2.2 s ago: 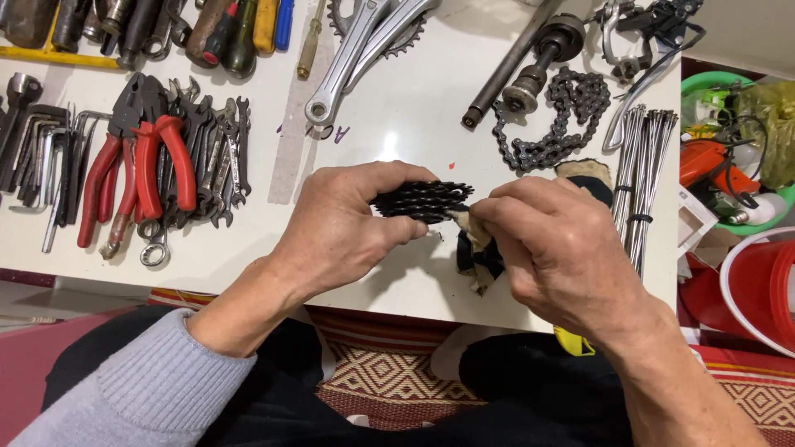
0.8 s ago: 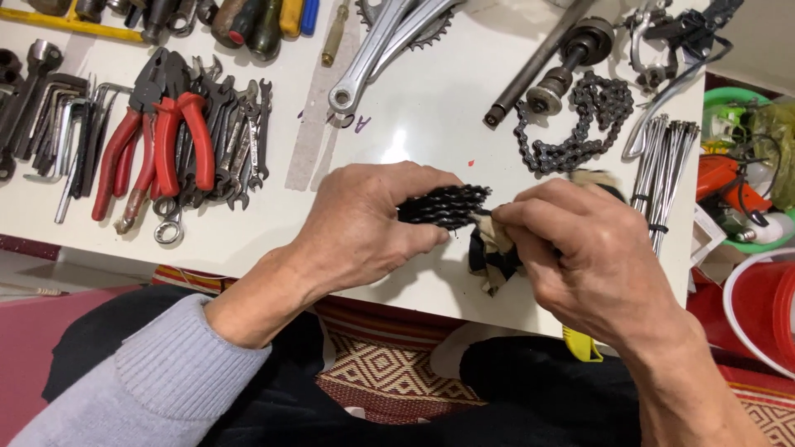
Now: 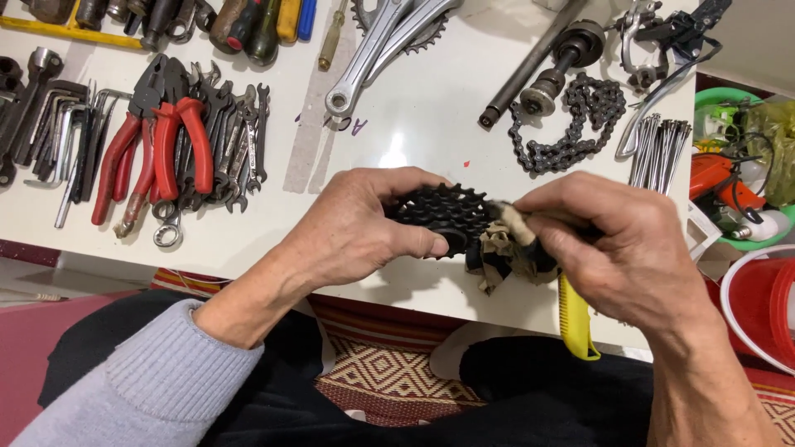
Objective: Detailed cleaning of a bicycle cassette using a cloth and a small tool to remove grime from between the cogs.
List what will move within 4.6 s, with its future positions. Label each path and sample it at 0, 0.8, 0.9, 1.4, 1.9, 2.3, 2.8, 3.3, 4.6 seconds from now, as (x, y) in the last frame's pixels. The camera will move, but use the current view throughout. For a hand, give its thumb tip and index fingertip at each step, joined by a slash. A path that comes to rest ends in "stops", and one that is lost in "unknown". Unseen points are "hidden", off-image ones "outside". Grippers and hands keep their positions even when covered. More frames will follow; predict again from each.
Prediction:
black bicycle cassette: (441, 217) (441, 230) (443, 232) (445, 234) (448, 231) (444, 239) (442, 240) stops
beige and black cloth: (512, 243) (500, 244) (509, 243) (515, 241) (522, 235) (512, 231) (500, 229) (483, 244) (503, 237)
left hand: (436, 251)/(447, 194) (439, 258)/(446, 198) (439, 261)/(443, 206) (440, 252)/(444, 194) (441, 254)/(444, 198) (442, 264)/(448, 204) (438, 266)/(444, 206) (440, 260)/(448, 221) (437, 262)/(450, 198)
right hand: (539, 228)/(517, 222) (520, 221)/(499, 211) (543, 228)/(516, 219) (533, 238)/(519, 222) (535, 226)/(526, 203) (531, 206)/(515, 189) (516, 206)/(498, 206) (500, 235)/(477, 223) (535, 239)/(516, 216)

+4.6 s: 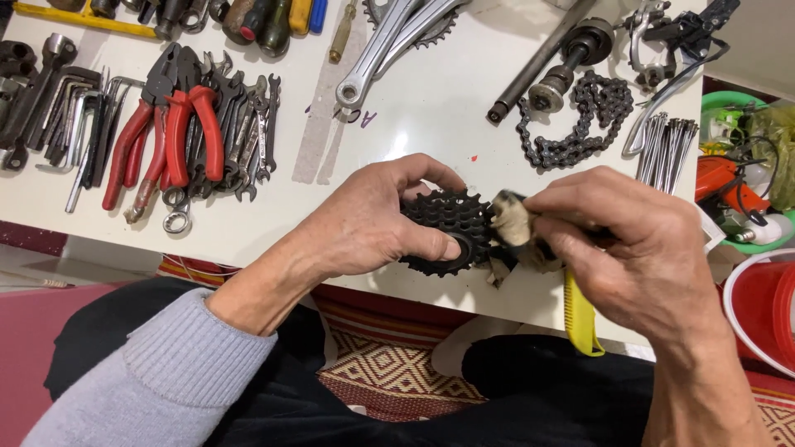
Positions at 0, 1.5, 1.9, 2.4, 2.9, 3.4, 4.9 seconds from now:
black bicycle cassette: (447, 230) (448, 243) (420, 167) (438, 175) (439, 164) stops
beige and black cloth: (514, 231) (497, 215) (544, 210) (511, 216) (493, 218) (517, 225) (477, 214)
left hand: (447, 254)/(460, 191) (443, 273)/(457, 204) (419, 153)/(397, 112) (430, 166)/(413, 129) (419, 152)/(428, 147) (408, 134)/(422, 136) (440, 163)/(434, 157)
right hand: (546, 233)/(529, 209) (521, 194)/(507, 193) (586, 187)/(585, 162) (541, 204)/(533, 178) (515, 210)/(510, 190) (540, 208)/(535, 183) (501, 200)/(494, 189)

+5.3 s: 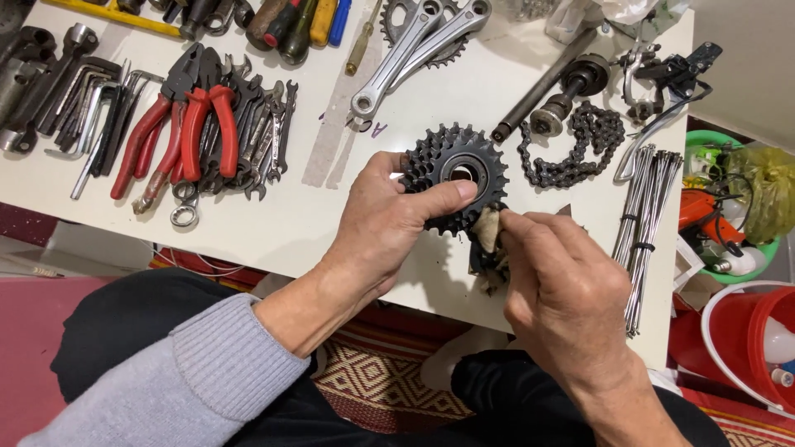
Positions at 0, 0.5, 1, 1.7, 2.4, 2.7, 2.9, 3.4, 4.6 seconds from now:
beige and black cloth: (488, 242) (481, 242) (475, 245) (471, 244) (482, 232) (482, 235) (486, 240) (477, 247) (465, 264)
left hand: (460, 193)/(434, 161) (457, 194)/(432, 164) (451, 176)/(450, 171) (454, 183)/(445, 167) (455, 182)/(446, 164) (454, 184)/(446, 166) (454, 189)/(447, 165) (460, 194)/(453, 172) (464, 201)/(464, 175)
right hand: (514, 238)/(506, 219) (502, 242)/(490, 225) (506, 244)/(497, 227) (496, 245)/(490, 231) (508, 223)/(504, 220) (514, 229)/(504, 227) (516, 236)/(511, 227) (513, 243)/(505, 236) (494, 264)/(487, 254)

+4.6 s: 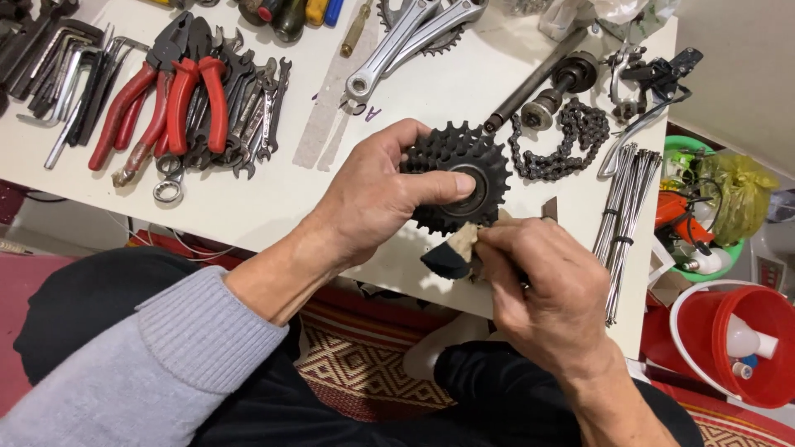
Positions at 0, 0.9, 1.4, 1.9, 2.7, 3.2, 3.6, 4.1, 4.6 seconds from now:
beige and black cloth: (457, 252) (485, 239) (476, 245) (478, 248) (493, 244) (491, 241) (488, 242) (476, 240) (480, 240)
left hand: (459, 189)/(460, 162) (464, 190)/(455, 167) (465, 189)/(462, 166) (463, 195)/(458, 172) (468, 206)/(455, 138) (462, 221)/(457, 131) (461, 230)/(472, 129) (461, 218)/(477, 118) (468, 220)/(469, 118)
right hand: (486, 254)/(480, 242) (514, 229)/(512, 227) (504, 246)/(500, 240) (505, 243)/(503, 241) (521, 239)/(520, 234) (515, 246)/(516, 234) (510, 245)/(508, 221) (500, 246)/(496, 231) (503, 244)/(501, 231)

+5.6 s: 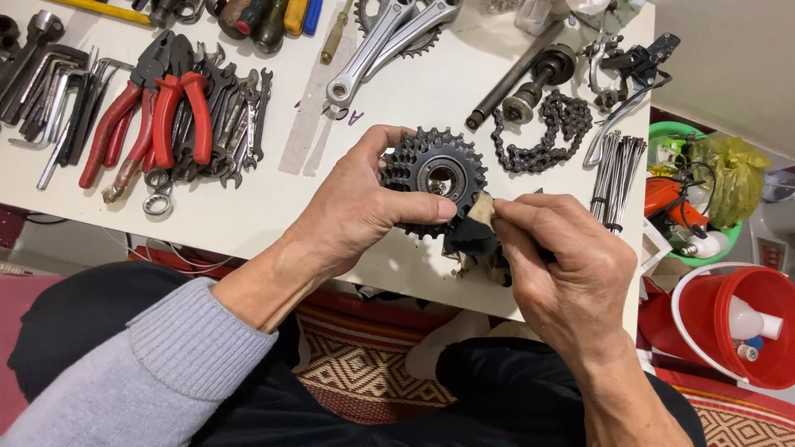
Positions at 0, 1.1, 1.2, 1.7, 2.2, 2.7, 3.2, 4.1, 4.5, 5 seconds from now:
beige and black cloth: (476, 235) (477, 241) (475, 239) (476, 239) (474, 237) (475, 241) (470, 240) (480, 237) (489, 233) (495, 244)
left hand: (442, 210)/(423, 139) (450, 221)/(439, 146) (447, 223)/(440, 146) (446, 224)/(441, 150) (439, 216)/(429, 155) (436, 210)/(437, 151) (442, 220)/(448, 162) (446, 226)/(448, 147) (449, 227)/(451, 141) (443, 221)/(449, 153)
right hand: (500, 227)/(496, 205) (505, 230)/(497, 208) (500, 233)/(494, 211) (504, 238)/(497, 211) (504, 236)/(495, 211) (504, 242)/(498, 220) (496, 244)/(489, 222) (506, 239)/(499, 215) (469, 240)/(501, 221) (506, 243)/(505, 209)

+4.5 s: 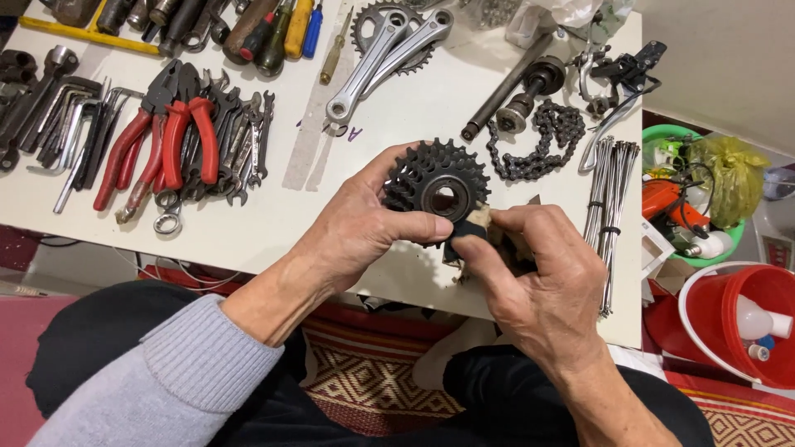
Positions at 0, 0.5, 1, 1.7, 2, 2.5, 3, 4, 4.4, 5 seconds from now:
black bicycle cassette: (436, 191) (435, 189) (433, 195) (429, 194) (430, 193) (429, 194) (432, 201) (436, 204) (437, 207) (437, 210)
beige and black cloth: (478, 236) (486, 246) (480, 247) (485, 246) (485, 244) (484, 247) (480, 250) (488, 246) (489, 247) (496, 252)
left hand: (439, 232)/(440, 150) (434, 226)/(438, 161) (433, 227)/(437, 170) (426, 212)/(418, 152) (428, 212)/(427, 150) (430, 219)/(428, 149) (435, 228)/(435, 159) (434, 236)/(438, 170) (436, 238)/(443, 183) (432, 240)/(439, 177)
right hand: (460, 243)/(490, 224) (496, 245)/(493, 211) (498, 242)/(486, 223) (503, 241)/(495, 224) (505, 239)/(497, 222) (502, 243)/(494, 226) (497, 240)/(489, 223) (504, 238)/(497, 218) (504, 239)/(497, 219) (516, 253)/(505, 232)

